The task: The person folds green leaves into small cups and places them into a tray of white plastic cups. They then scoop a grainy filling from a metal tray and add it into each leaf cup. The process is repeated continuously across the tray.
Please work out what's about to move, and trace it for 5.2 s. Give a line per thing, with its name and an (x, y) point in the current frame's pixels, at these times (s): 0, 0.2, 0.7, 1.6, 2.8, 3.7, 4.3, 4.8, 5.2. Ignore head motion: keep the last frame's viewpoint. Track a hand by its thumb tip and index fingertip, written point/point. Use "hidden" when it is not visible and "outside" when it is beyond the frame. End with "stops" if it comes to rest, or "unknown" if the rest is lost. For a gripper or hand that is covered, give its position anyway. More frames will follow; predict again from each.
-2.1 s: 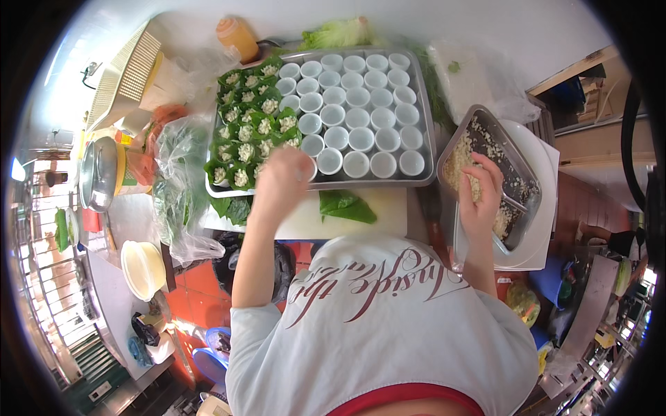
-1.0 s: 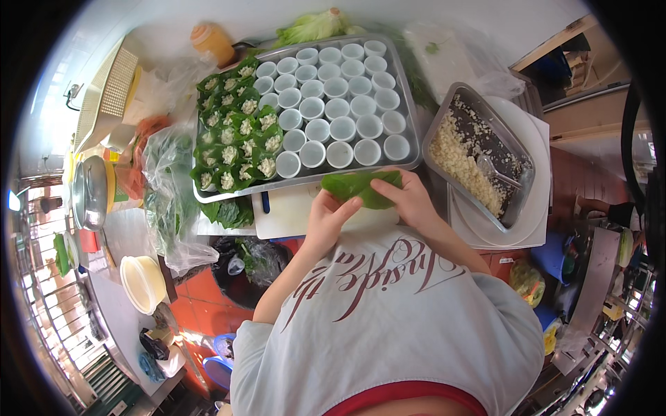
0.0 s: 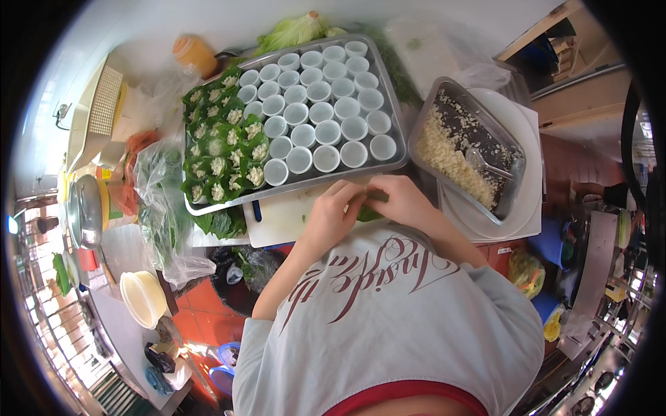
green leaf: (368, 205) (361, 202) (343, 203) (429, 136) (255, 106) stops
metal spoon: (485, 164) (488, 161) (492, 155) (500, 139) (493, 154) (485, 168) stops
stack of green leaves: (222, 223) (222, 223) (222, 223) (222, 223) (222, 223) (222, 223) (232, 220) (226, 227) (249, 230)
left hand: (362, 199)/(363, 189) (350, 193)/(349, 186) (335, 192)/(333, 187) (414, 132)/(412, 131) (245, 107)/(245, 108) (217, 211)/(206, 209) (239, 232)/(219, 206) (228, 237)/(223, 228) (241, 240)/(246, 227)
right hand: (369, 206)/(371, 192) (452, 170)/(450, 145) (513, 169)/(512, 164) (518, 149)/(510, 143) (511, 164)/(510, 160) (535, 154)/(535, 151) (467, 137)/(464, 131) (424, 176)/(419, 173) (357, 213)/(355, 208)

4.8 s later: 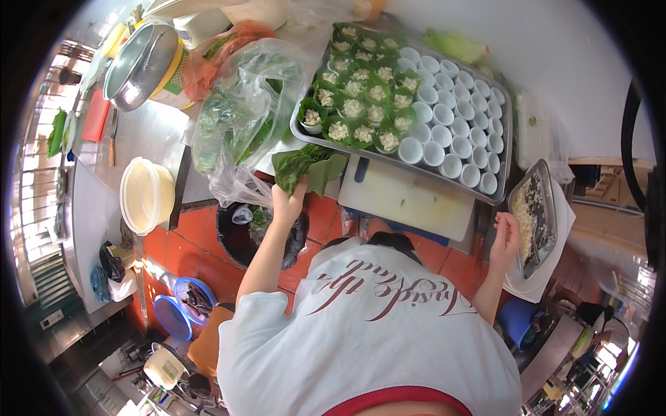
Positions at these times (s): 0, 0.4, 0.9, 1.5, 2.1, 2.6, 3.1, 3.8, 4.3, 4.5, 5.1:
stack of green leaves: (308, 167) (337, 184) (430, 198) (415, 198) (421, 198) (434, 200) (419, 199) stops
green leaf: hidden hidden hidden hidden hidden hidden hidden (458, 213) (472, 215) (476, 232) (454, 220)
left hand: (303, 179)/(300, 167) (325, 189)/(330, 179) (422, 205)/(424, 196) (395, 190)/(392, 188) (330, 211)/(331, 207) (266, 243)/(252, 238) (354, 236)/(353, 230) (447, 212)/(447, 204) (467, 217)/(472, 204) (472, 224)/(476, 216) (455, 208)/(457, 202)
right hand: (504, 219)/(500, 215) (449, 221)/(449, 216) (429, 218)/(437, 205) (426, 219)/(429, 207) (433, 219)/(436, 212) (439, 214)/(443, 201) (433, 214)/(441, 208) (476, 218)/(471, 207) (478, 220)/(485, 207) (484, 231)/(494, 212) (542, 254)/(543, 248)

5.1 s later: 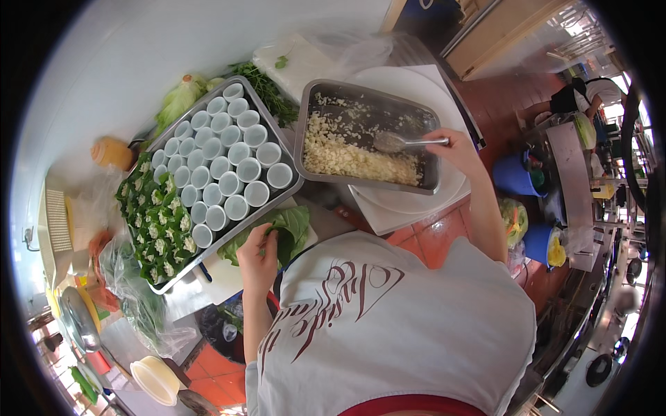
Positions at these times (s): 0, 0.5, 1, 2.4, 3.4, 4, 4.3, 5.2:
metal spoon: (406, 142) (391, 138) (386, 114) (387, 124) (392, 132) stops
green leaf: (281, 242) (283, 221) (333, 139) (256, 161) (203, 235) stops
green leaf: hidden hidden hidden hidden (279, 234) (265, 243) (267, 235) (290, 231)
left hand: (272, 234)/(270, 225) (278, 214)/(279, 209) (318, 143)/(319, 141) (238, 171)/(241, 167) (288, 250)/(274, 237) (256, 257)/(249, 255) (264, 252)/(255, 248) (292, 235)/(283, 221)
right hand: (431, 145)/(428, 138) (416, 127)/(408, 128) (417, 115)/(408, 110) (410, 122)/(408, 114) (306, 213)/(300, 211) (295, 235)/(283, 222) (282, 236)/(270, 228) (299, 227)/(296, 212)

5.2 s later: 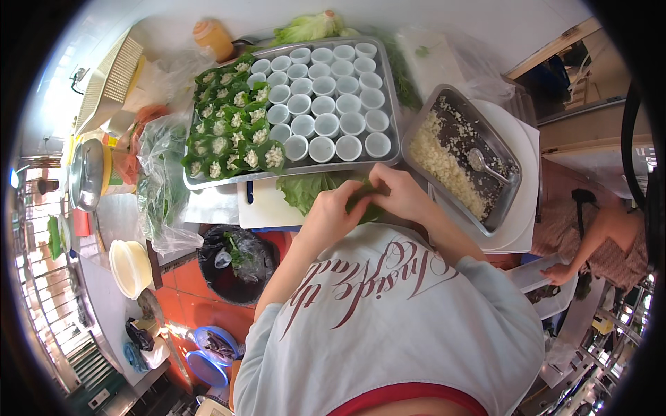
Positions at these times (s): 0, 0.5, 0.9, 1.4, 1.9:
green leaf: (362, 198) (361, 198) (361, 201) (352, 199) (346, 212)
left hand: (361, 202)/(361, 185) (360, 202)/(356, 186) (357, 204)/(356, 198) (259, 211)/(264, 209) (242, 225)/(239, 220)
right hand: (371, 199)/(378, 184) (371, 198)/(370, 181) (370, 199)/(367, 182) (367, 196)/(359, 177) (357, 204)/(351, 191)

